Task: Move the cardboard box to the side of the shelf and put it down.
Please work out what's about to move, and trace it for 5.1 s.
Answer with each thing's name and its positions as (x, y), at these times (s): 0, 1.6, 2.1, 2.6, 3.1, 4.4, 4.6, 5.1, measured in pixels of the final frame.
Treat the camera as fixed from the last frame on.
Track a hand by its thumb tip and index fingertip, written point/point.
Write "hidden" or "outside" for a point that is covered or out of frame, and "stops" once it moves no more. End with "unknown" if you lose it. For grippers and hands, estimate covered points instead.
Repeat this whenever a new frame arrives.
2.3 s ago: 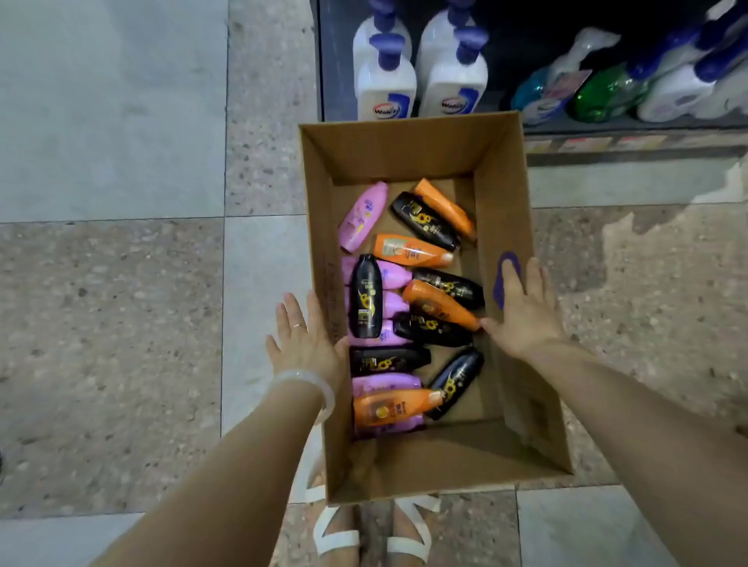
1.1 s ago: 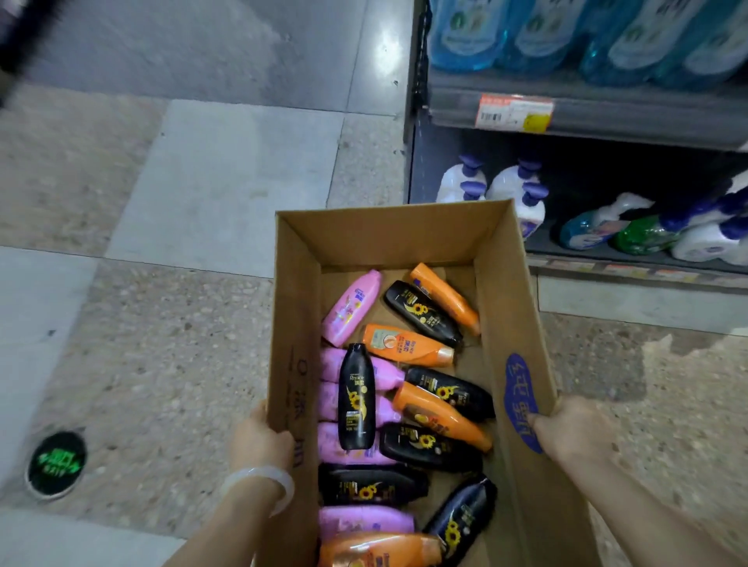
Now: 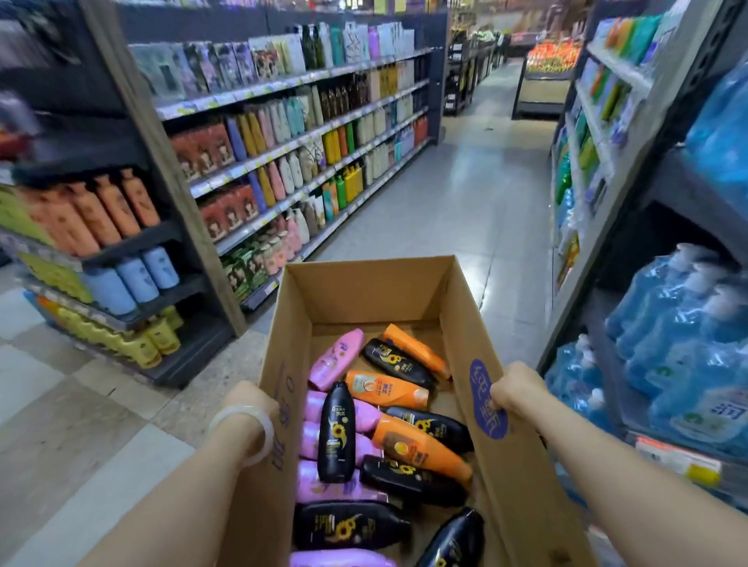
open cardboard box: (392, 427) (478, 150) (497, 137) (510, 114) (519, 107) (531, 145) (528, 155) (526, 165)
right hand: (494, 402)/(503, 392) (509, 144)/(513, 146) (526, 129)/(529, 129) (535, 110)/(540, 112) (540, 100)/(544, 101) (546, 139)/(549, 140) (543, 150)/(547, 151) (543, 160)/(547, 160)

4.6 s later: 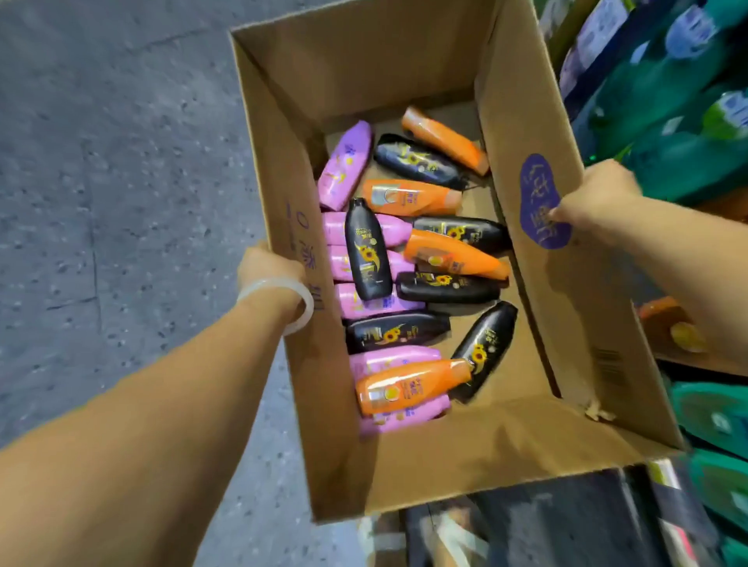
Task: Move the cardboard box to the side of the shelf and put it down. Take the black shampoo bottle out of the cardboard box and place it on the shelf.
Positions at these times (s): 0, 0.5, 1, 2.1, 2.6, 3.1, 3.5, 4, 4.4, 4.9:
open cardboard box: (435, 257) (424, 255) (413, 253) (413, 253) (413, 253) (413, 253) (413, 253) (413, 253) (413, 253) hidden
black shampoo bottle: (367, 251) (367, 251) (367, 251) (367, 251) (367, 251) (393, 244) (411, 212) hidden hidden hidden
black shampoo bottle: (448, 288) (448, 288) (448, 288) (448, 288) (448, 288) (436, 286) (450, 263) hidden hidden hidden
left hand: (289, 268)/(288, 258) (314, 261)/(313, 255) (348, 296)/(313, 249) (309, 163)/(319, 158) (387, 259)/(360, 230) (396, 267)/(385, 222) (414, 242)/(403, 215) unknown
right hand: (542, 217)/(566, 205) (522, 220)/(544, 208) (493, 273)/(509, 205) (467, 215)/(508, 212) (419, 253)/(437, 281) (418, 264)/(462, 301) (417, 267)/(460, 267) unknown

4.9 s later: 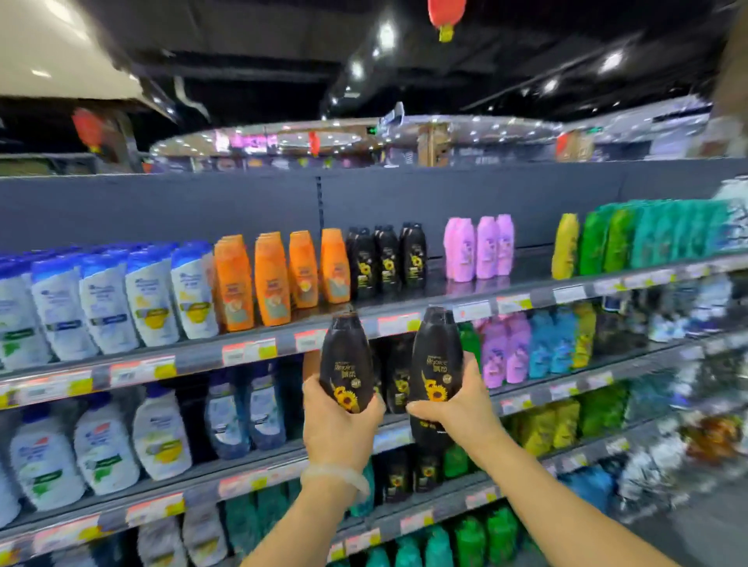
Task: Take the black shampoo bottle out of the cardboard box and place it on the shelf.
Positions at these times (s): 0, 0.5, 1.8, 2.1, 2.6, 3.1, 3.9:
black shampoo bottle: (347, 368) (510, 323) (399, 245) (400, 244) (402, 240) (396, 258) (400, 259)
black shampoo bottle: (435, 376) (601, 342) (430, 258) stops
left hand: (379, 389)/(338, 378) (536, 341)/(496, 328) (411, 259)/(386, 254) (414, 259)/(387, 253) (415, 252)/(388, 246) (407, 268)/(377, 266) (403, 278)/(384, 272)
right hand: (404, 408)/(439, 355) (568, 371)/(590, 330) (421, 277)/(425, 258) (418, 275)/(424, 260) (425, 271)/(439, 257) (439, 272)/(451, 257) (427, 282)/(430, 271)

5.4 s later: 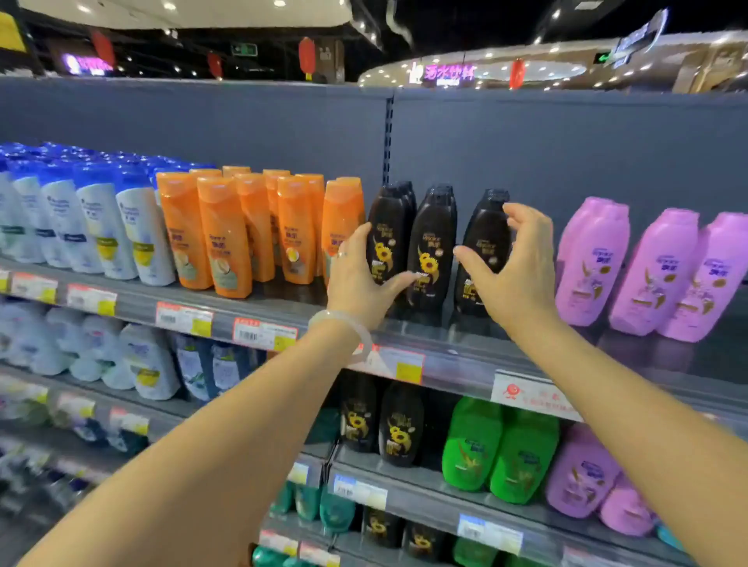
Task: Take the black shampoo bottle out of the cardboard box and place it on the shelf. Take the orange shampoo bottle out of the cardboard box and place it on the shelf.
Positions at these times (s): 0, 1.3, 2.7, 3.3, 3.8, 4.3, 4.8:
orange shampoo bottle: hidden outside outside outside outside (34, 429) (68, 384)
orange shampoo bottle: hidden outside outside outside outside (2, 478) (5, 447)
left hand: (412, 270)/(368, 223) outside outside outside outside outside outside
right hand: (459, 248)/(503, 208) outside outside outside outside outside/(50, 449) outside/(76, 400)

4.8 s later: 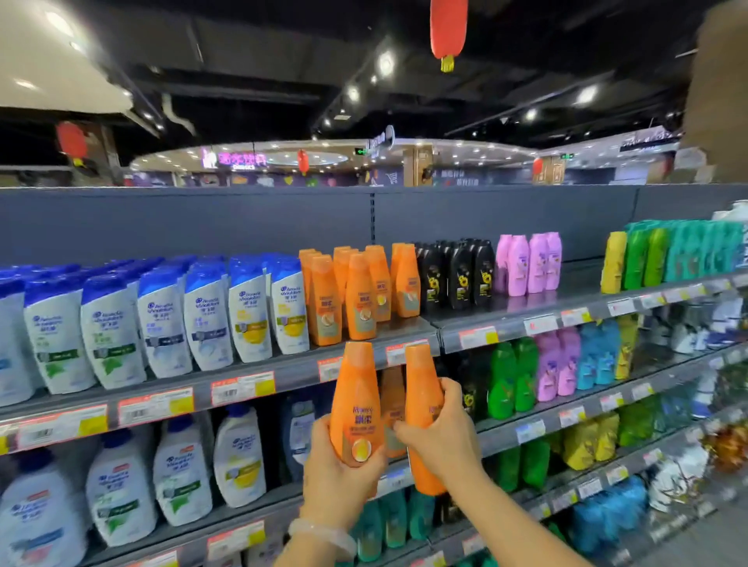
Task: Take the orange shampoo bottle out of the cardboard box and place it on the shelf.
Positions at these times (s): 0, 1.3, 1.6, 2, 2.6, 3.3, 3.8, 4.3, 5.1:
orange shampoo bottle: (356, 409) (403, 284) (409, 284) (406, 285) (403, 280) (401, 278) (390, 287) stops
orange shampoo bottle: (424, 415) (454, 272) (441, 271) (433, 277) (432, 278) (430, 279) stops
left hand: (388, 445)/(354, 421) (423, 302)/(400, 293) (428, 303)/(406, 292) (423, 303)/(402, 293) (419, 301)/(399, 289) (418, 295)/(396, 287) (404, 318)/(377, 307) (410, 307)/(383, 308) (404, 313)/(369, 302)
right hand: (391, 420)/(430, 379) (429, 278)/(446, 256) (416, 278)/(433, 258) (408, 284)/(428, 269) (416, 294)/(436, 258) (403, 278)/(401, 259) (405, 294)/(401, 269) (417, 278)/(408, 270) (416, 298)/(428, 277)

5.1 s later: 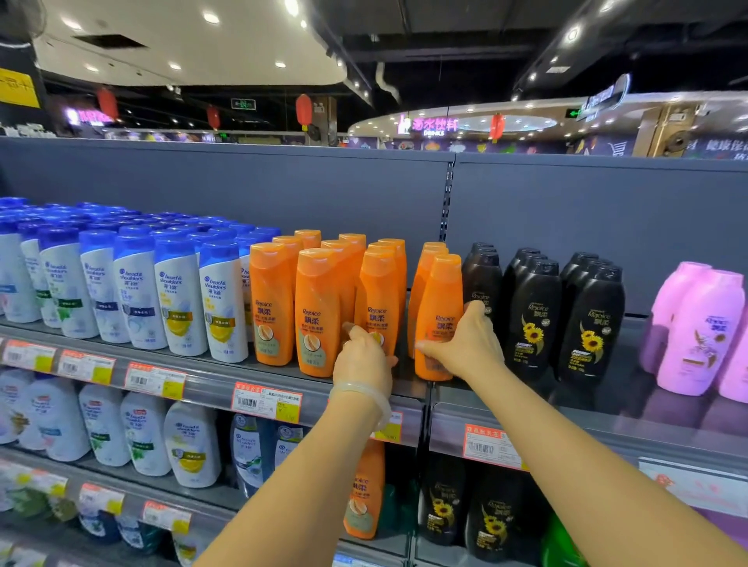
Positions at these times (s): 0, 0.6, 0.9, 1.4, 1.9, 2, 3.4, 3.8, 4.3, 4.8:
orange shampoo bottle: (439, 318) (428, 317) (425, 314) (427, 313) (424, 313) (424, 313) hidden hidden hidden hidden
left hand: (390, 354)/(343, 323) (369, 356)/(344, 323) (384, 350)/(366, 330) (363, 353)/(358, 343) (355, 387)/(355, 377) (332, 398)/(329, 384) outside outside outside outside
right hand: (412, 339)/(461, 308) (400, 340)/(447, 309) (397, 338)/(444, 308) (402, 339)/(453, 306) (361, 368)/(365, 361) (344, 387)/(346, 377) outside outside outside outside

